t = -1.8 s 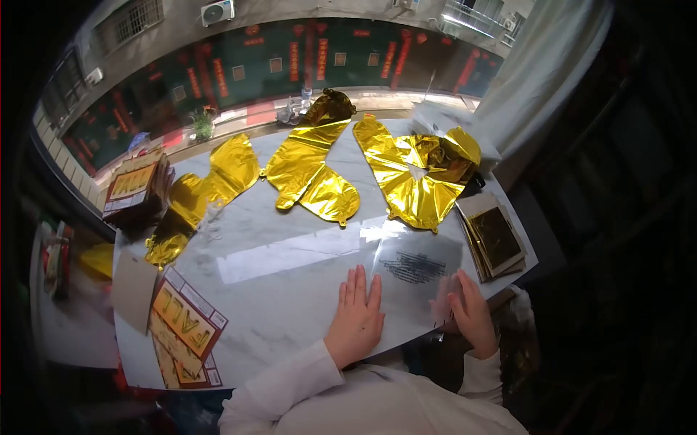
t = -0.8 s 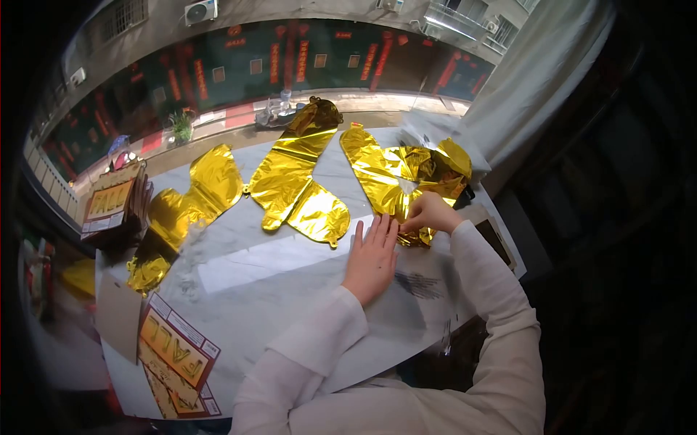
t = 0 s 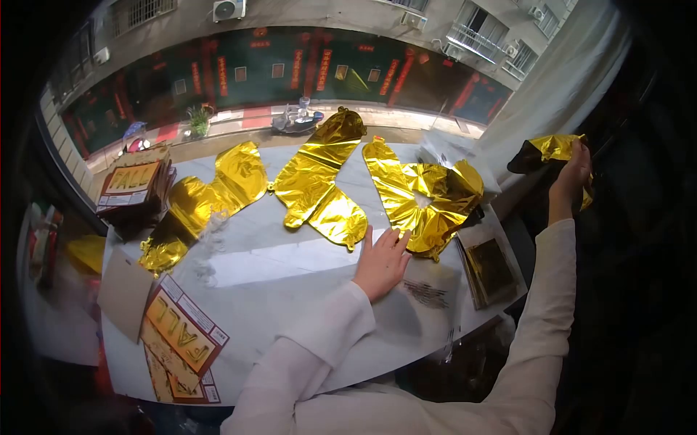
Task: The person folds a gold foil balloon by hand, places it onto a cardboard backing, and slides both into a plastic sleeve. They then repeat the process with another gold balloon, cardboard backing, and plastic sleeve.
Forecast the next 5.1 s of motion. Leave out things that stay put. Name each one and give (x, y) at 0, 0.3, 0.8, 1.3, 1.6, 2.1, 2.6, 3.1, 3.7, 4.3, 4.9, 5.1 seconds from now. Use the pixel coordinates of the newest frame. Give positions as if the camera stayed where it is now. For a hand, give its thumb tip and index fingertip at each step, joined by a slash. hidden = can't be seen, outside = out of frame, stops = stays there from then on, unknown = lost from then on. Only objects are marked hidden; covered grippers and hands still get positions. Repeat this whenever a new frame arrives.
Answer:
gold foil letter A balloon: (553, 154) (475, 196) (307, 319) (326, 326) (337, 306) (326, 310) (319, 323) stops
gold foil letter F balloon: (316, 176) (316, 176) (316, 176) (316, 176) (316, 176) (316, 176) (316, 176) (314, 170) (313, 170) (314, 173) (319, 175) (357, 147)
left hand: (407, 259)/(406, 234) (383, 295)/(377, 262) (227, 387)/(207, 363) (295, 406)/(287, 369) (232, 317)/(232, 286) (223, 247)/(225, 238) (276, 246)/(277, 223) (280, 232)/(282, 206) (279, 235)/(286, 216) (279, 234)/(282, 212) (290, 237)/(293, 221) (291, 237)/(294, 223)
right hand: (577, 141)/(572, 139) (507, 227)/(485, 196) (400, 281)/(372, 274) (402, 285)/(405, 285) (410, 274)/(421, 260) (318, 329)/(300, 291) (302, 266)/(301, 257) (289, 217)/(296, 215) (303, 203)/(303, 200) (296, 218)/(298, 213) (322, 184)/(318, 187) (410, 135)/(401, 132)

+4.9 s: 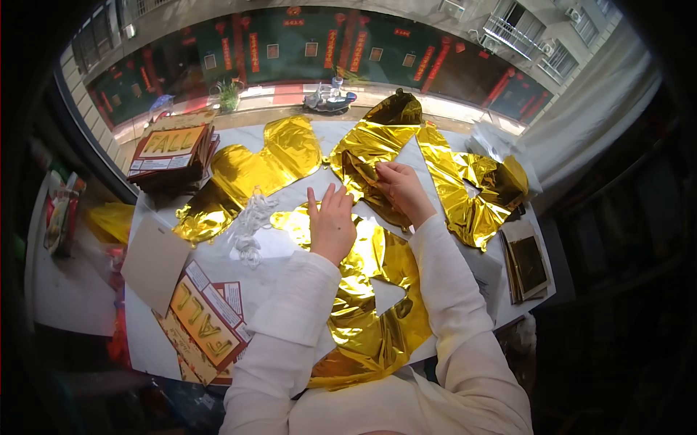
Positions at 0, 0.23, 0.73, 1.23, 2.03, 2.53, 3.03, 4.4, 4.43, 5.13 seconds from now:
gold foil letter F balloon: (372, 154) (408, 130) (580, 175) (481, 283) (413, 280) (376, 382) (333, 332) (337, 314) (337, 313) (343, 312)
left hand: (344, 214)/(349, 198) (345, 215)/(350, 200) (364, 198)/(375, 176) (412, 267)/(402, 163) (431, 324)/(433, 295) (226, 368)/(314, 322) (272, 343)/(275, 318) (272, 309)/(269, 295) (271, 308)/(267, 295) (263, 305)/(257, 294)
right hand: (381, 163)/(376, 166) (466, 125)/(457, 121) (607, 143)/(588, 129) (583, 219)/(550, 188) (488, 204)/(458, 187) (352, 402)/(325, 398) (383, 288)/(375, 269) (441, 305)/(443, 290) (440, 306)/(442, 291) (479, 323)/(476, 310)

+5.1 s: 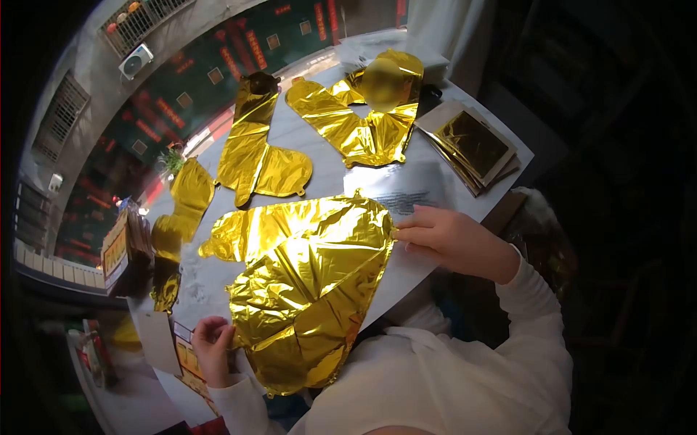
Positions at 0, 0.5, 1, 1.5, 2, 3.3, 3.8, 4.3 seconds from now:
gold foil letter F balloon: (307, 296) (307, 298) (306, 297) (304, 304) (289, 325) stops
gold foil letter L balloon: (176, 223) (176, 223) (176, 223) (176, 223) (176, 223) (175, 239) (229, 43) (191, 81)
left hand: (229, 327)/(220, 321) (233, 332)/(222, 324) (236, 334)/(226, 324) (239, 335)/(226, 327) (165, 311)/(158, 301) (183, 303)/(175, 293) (184, 301)/(176, 292) (197, 258)/(191, 241)
right hand: (417, 247)/(402, 236) (393, 234)/(381, 221) (393, 225)/(377, 212) (394, 229)/(376, 217) (190, 297)/(192, 289) (149, 244)/(157, 248) outside unknown

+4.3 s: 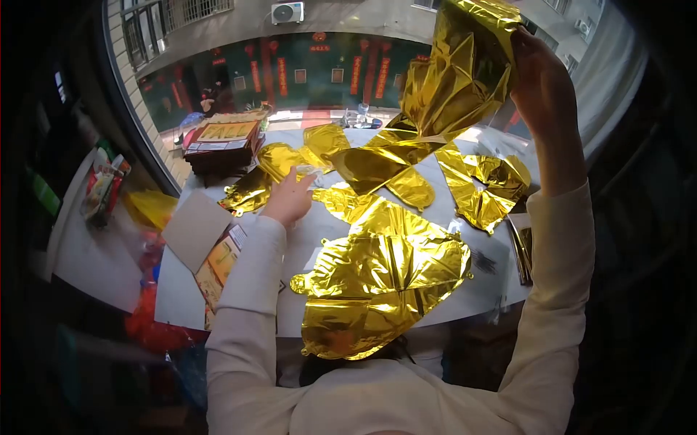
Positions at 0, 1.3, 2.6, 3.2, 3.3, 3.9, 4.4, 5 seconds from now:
gold foil letter L balloon: (446, 92) (466, 169) (378, 297) (370, 291) (370, 292) (369, 293) (370, 289) (373, 270)
left hand: (309, 195)/(310, 179) (392, 226)/(398, 209) (308, 306)/(314, 293) (301, 304)/(311, 280) (300, 304)/(311, 279) (294, 340)/(317, 309) (307, 318)/(319, 307) (322, 257)/(320, 244)
right hand: (529, 35)/(506, 24) (575, 115)/(558, 102) (404, 313)/(379, 285) (379, 289)/(362, 258) (378, 289)/(362, 259) unknown

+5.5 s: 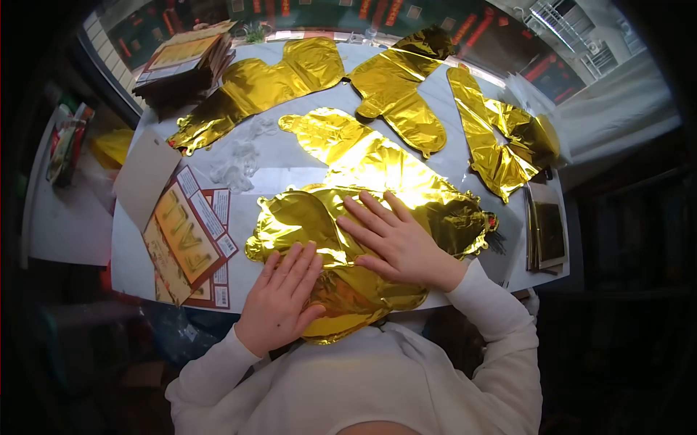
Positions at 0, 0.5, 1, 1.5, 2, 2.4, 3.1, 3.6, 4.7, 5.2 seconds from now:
gold foil letter A balloon: (370, 169) (370, 169) (370, 169) (370, 169) (370, 169) (374, 206) (369, 198) (368, 199) (377, 206) (381, 208)
gold foil letter F balloon: (354, 296) (354, 296) (354, 296) (354, 296) (354, 296) (354, 279) (358, 227) (357, 225) (385, 231) (384, 229)
gold foil letter L balloon: (354, 226) (357, 224) (361, 223) (381, 228) (379, 230) (377, 231) (375, 215) (376, 211) (401, 218) (404, 217)
left hand: (320, 310)/(319, 259) (322, 299)/(320, 246) (310, 283)/(321, 239) (309, 279)/(324, 240) unknown

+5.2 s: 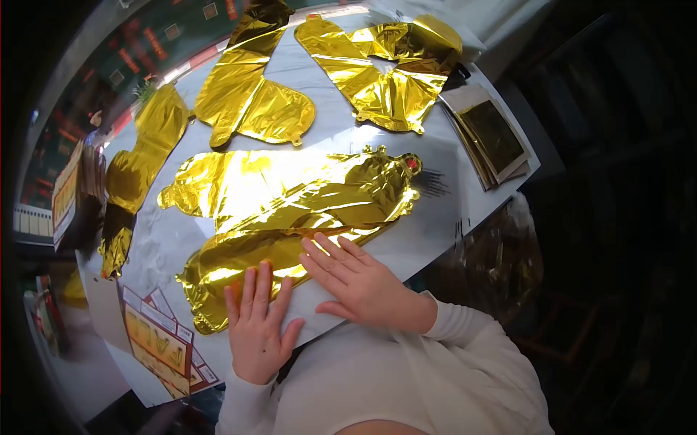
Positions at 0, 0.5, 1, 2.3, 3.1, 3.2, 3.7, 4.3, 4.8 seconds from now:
gold foil letter A balloon: (289, 217) (294, 212) (295, 216) (269, 217) (253, 226) (255, 223) (267, 213) (250, 224) (243, 241)
gold foil letter F balloon: (289, 248) (294, 244) (294, 245) (283, 245) (262, 260) (264, 258) (273, 250) (265, 255) (254, 264)
gold foil letter L balloon: (303, 223) (306, 217) (307, 220) (291, 227) (262, 242) (264, 240) (273, 232) (265, 238) (262, 249)
right hand: (321, 310)/(305, 258) (344, 306)/(351, 241) (384, 234)/(381, 203) (343, 293)/(358, 226) (258, 175)/(249, 148) (255, 169)/(252, 141) (253, 178)/(263, 156) (297, 187)/(292, 161) (301, 262)/(262, 246)

